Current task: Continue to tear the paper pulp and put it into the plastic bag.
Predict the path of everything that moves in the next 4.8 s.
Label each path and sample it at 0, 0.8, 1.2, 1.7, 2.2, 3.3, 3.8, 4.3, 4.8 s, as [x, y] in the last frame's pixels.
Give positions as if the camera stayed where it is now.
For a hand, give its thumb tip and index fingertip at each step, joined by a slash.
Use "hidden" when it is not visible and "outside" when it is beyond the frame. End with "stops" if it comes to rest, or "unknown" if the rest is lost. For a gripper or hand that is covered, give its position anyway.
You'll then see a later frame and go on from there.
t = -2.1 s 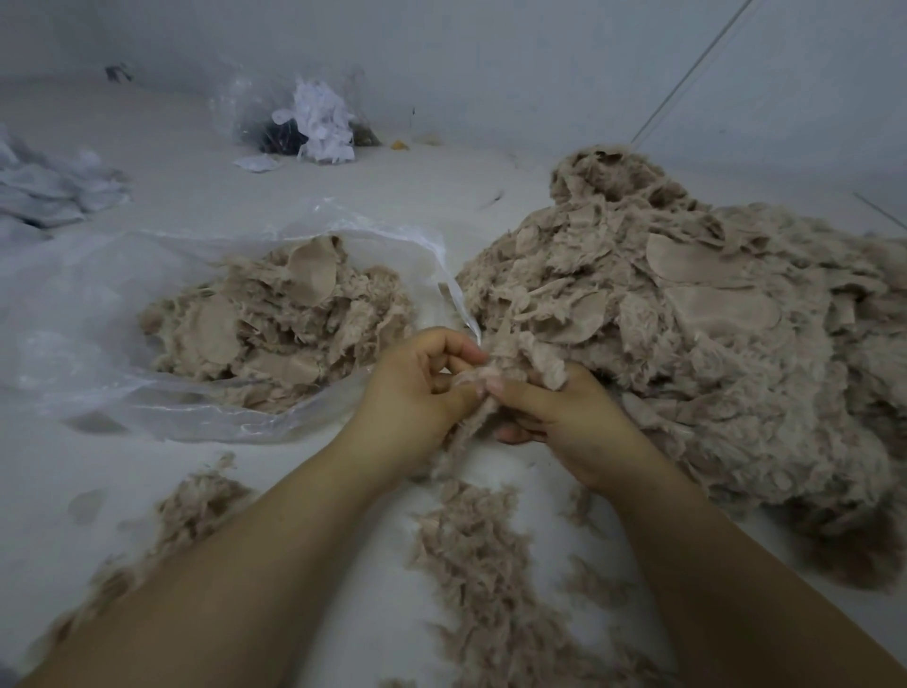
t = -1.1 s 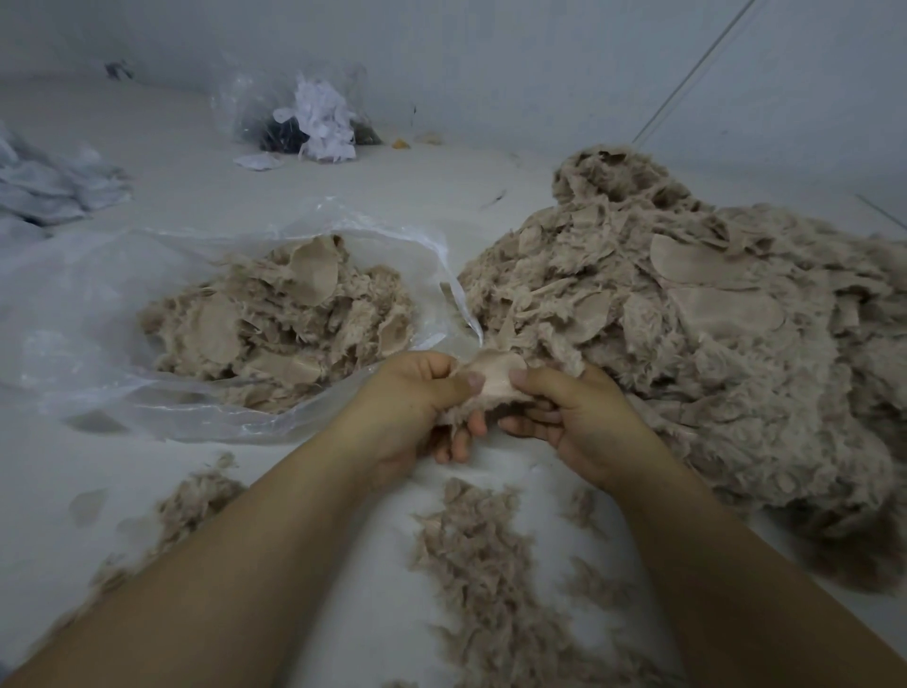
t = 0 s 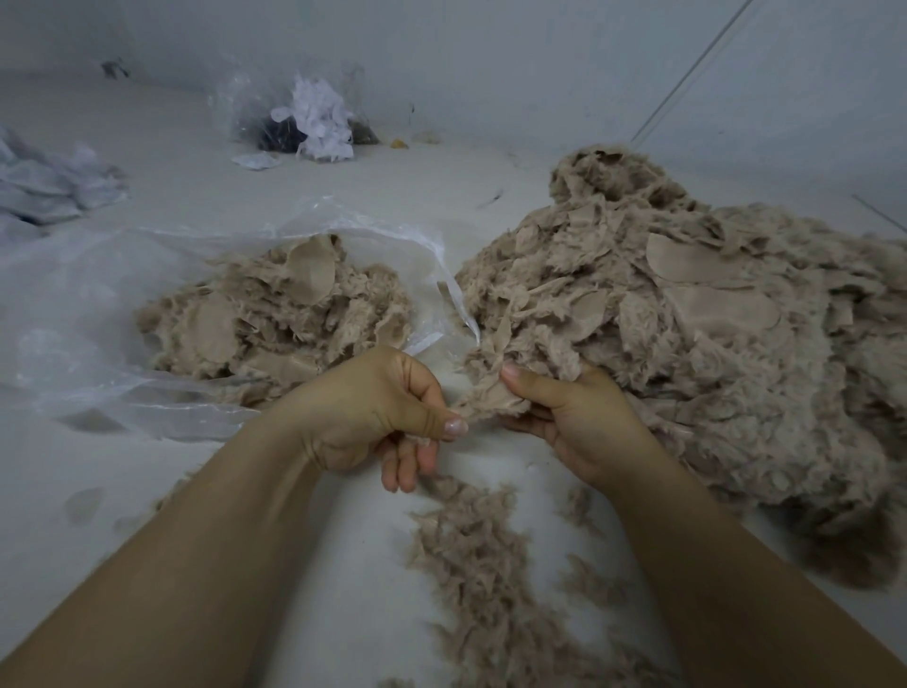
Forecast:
brown paper pulp piece: [493, 397] [500, 401] [385, 257] hidden hidden hidden hidden hidden hidden
brown paper pulp piece: hidden hidden hidden [507, 373] [487, 379] [499, 381] [495, 373] [521, 373] [504, 377]
left hand: [467, 436]/[442, 449] [479, 429]/[455, 420] [396, 305]/[397, 313] [507, 380]/[514, 369] [476, 386]/[506, 365] [490, 385]/[482, 370] [489, 368]/[486, 373] [500, 446]/[480, 464] [497, 385]/[484, 399]
right hand: [501, 368]/[496, 356] [501, 374]/[492, 353] [514, 348]/[501, 375] [482, 394]/[467, 384] [494, 373]/[490, 391] [514, 346]/[490, 365] [498, 367]/[498, 378] [511, 355]/[495, 369] [498, 370]/[497, 386]

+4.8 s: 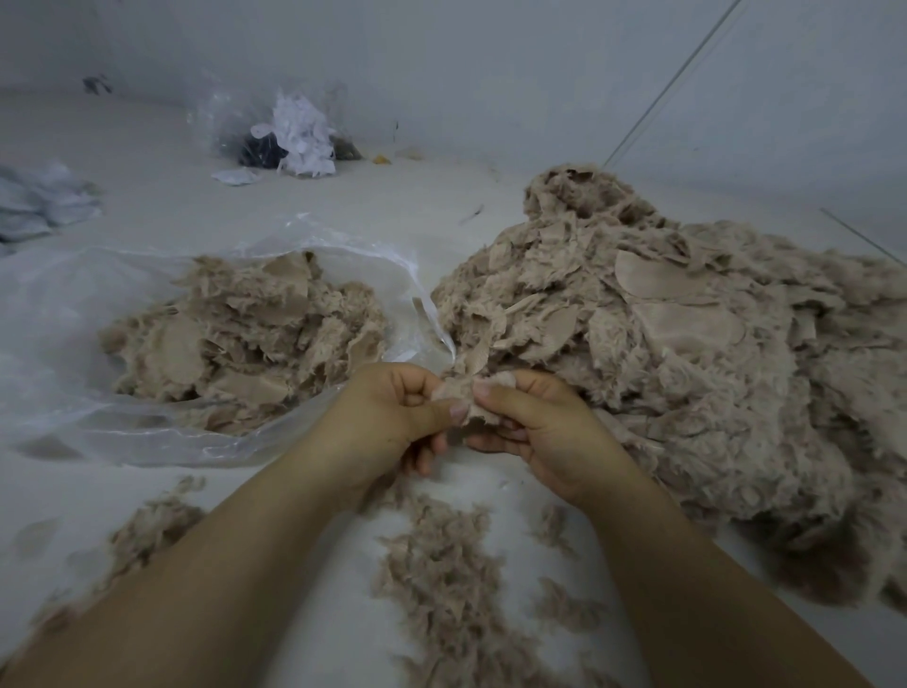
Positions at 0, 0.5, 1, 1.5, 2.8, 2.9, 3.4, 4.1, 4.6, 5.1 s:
brown paper pulp piece: [476, 396] [485, 412] [474, 415] hidden hidden hidden hidden hidden hidden hidden
brown paper pulp piece: hidden hidden hidden hidden hidden hidden [493, 399] [488, 403] [484, 415] [482, 417]
left hand: [468, 404]/[455, 419] [471, 387]/[466, 423] [467, 371]/[438, 417] [422, 350]/[416, 339] [417, 364]/[428, 398] [416, 364]/[419, 400] [474, 428]/[507, 417] [447, 460]/[482, 470] [476, 418]/[462, 411] [476, 399]/[453, 416]
right hand: [471, 388]/[469, 405] [470, 377]/[453, 412] [476, 388]/[468, 410] [477, 376]/[484, 407] [511, 349]/[500, 381] [511, 340]/[493, 386] [475, 379]/[476, 399] [482, 380]/[479, 395] [475, 396]/[511, 416] [488, 411]/[482, 424]

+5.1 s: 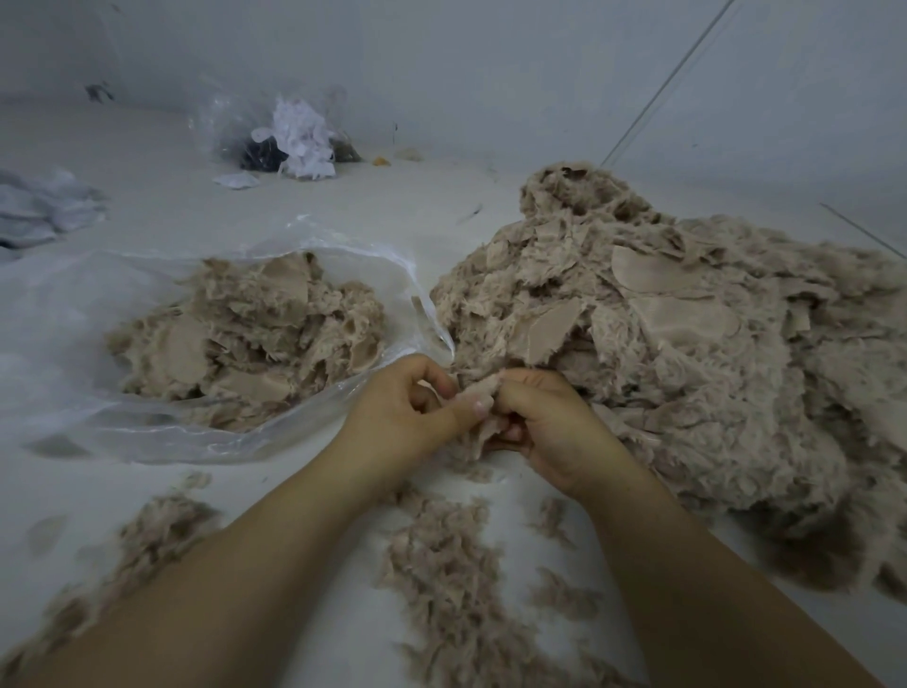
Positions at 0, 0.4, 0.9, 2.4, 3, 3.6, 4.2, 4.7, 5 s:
brown paper pulp piece: [479, 411] [463, 393] [465, 388] [225, 244] stops
brown paper pulp strip: hidden hidden hidden [518, 345] [512, 354] [500, 394] [471, 385] [480, 389] [477, 397]
left hand: [473, 394]/[452, 412] [439, 367]/[440, 409] [443, 392]/[441, 425] [486, 342]/[489, 367] [493, 346]/[495, 355] [460, 406]/[452, 425] [440, 405]/[427, 411] [440, 449]/[439, 437] [507, 421]/[480, 406]
right hand: [485, 406]/[479, 418] [479, 377]/[475, 399] [476, 384]/[484, 402] [514, 335]/[487, 395] [520, 329]/[481, 385] [480, 368]/[464, 378] [477, 350]/[483, 405] [463, 408]/[461, 403] [453, 438]/[468, 433]

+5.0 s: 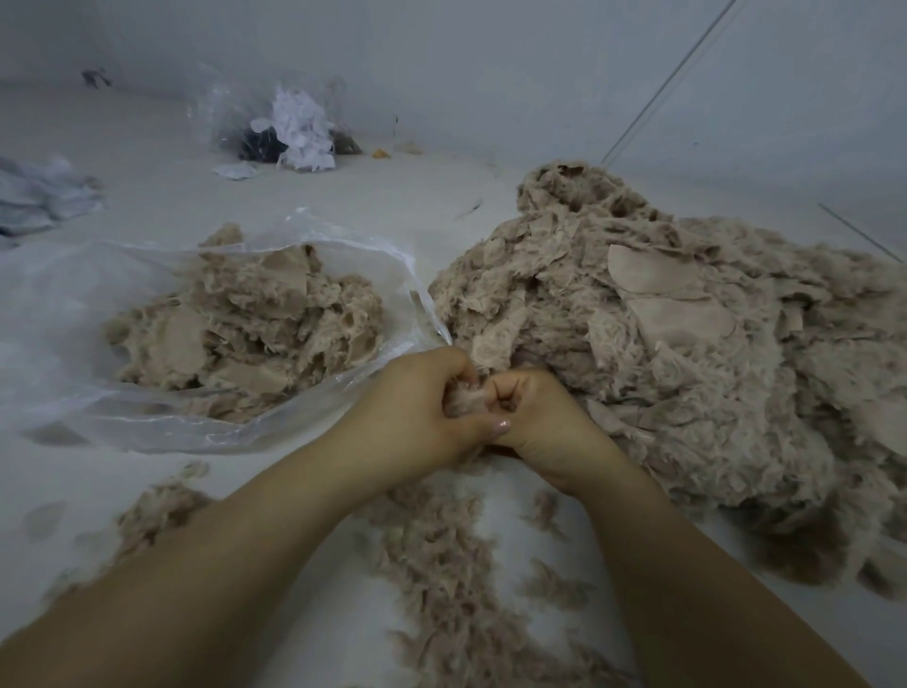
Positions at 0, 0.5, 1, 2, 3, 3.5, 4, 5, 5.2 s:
brown paper pulp piece: hidden hidden hidden [496, 385] [466, 397] [465, 393] [474, 386] [238, 258] [238, 258]
left hand: [503, 416]/[477, 400] [405, 345]/[410, 378] [488, 410]/[456, 438] [501, 365]/[486, 382] [468, 402]/[445, 407] [458, 345]/[451, 395] [473, 501]/[453, 500] [543, 340]/[521, 354] [508, 331]/[506, 345]
right hand: [450, 432]/[464, 427] [458, 413]/[491, 423] [464, 400]/[474, 421] [501, 336]/[467, 380] [465, 382]/[461, 395] [475, 380]/[504, 408] [479, 380]/[482, 385] [501, 376]/[499, 392] [522, 328]/[493, 387]

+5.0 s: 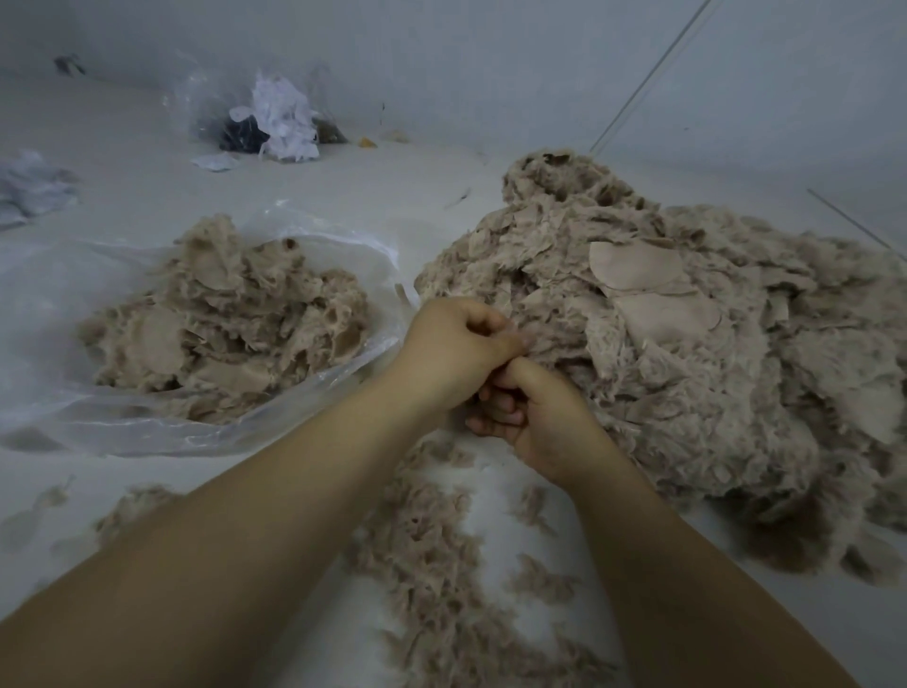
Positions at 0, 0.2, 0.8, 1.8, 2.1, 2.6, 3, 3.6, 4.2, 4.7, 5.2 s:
brown paper pulp piece: hidden [500, 343] [480, 344] [466, 405] [461, 412] [471, 409] [466, 408] [453, 386] [455, 381] hidden hidden
left hand: [529, 334]/[507, 349] [494, 325]/[491, 340] [446, 348]/[443, 356] [456, 383]/[455, 387] [455, 362]/[459, 388] [411, 357]/[409, 382] [470, 370]/[438, 381] [493, 421]/[481, 423] [472, 407]/[448, 427] [437, 370]/[442, 365] [445, 379]/[447, 374]
right hand: [487, 371]/[484, 388] [507, 322]/[478, 382] [525, 320]/[482, 380] [459, 366]/[441, 391] [453, 385]/[435, 372] [459, 389]/[444, 397] [459, 391]/[441, 392] [452, 380]/[460, 399] [451, 389]/[463, 401] [474, 354]/[472, 401] [514, 329]/[455, 374]

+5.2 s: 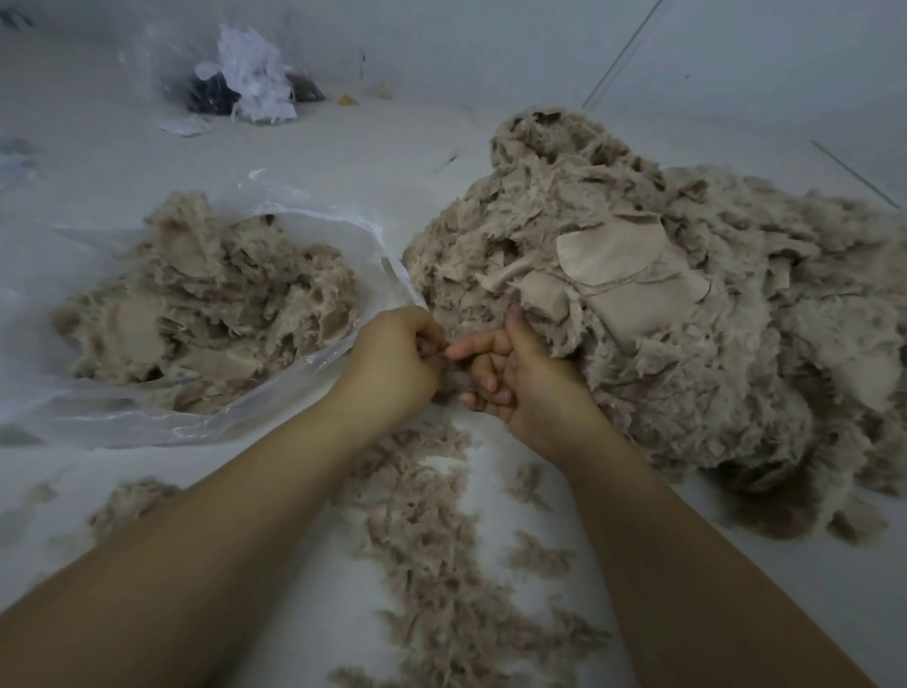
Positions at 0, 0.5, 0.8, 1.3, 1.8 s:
brown paper pulp piece: [451, 372] [437, 372] [443, 378] [434, 377] [422, 369]
left hand: [437, 357]/[440, 352] [434, 340]/[439, 360] [431, 348]/[429, 357] [418, 352]/[414, 349] [370, 330]/[387, 346]
right hand: [507, 304]/[447, 353] [450, 344]/[434, 354] [446, 358]/[438, 356] [447, 354]/[437, 353] [454, 370]/[457, 373]

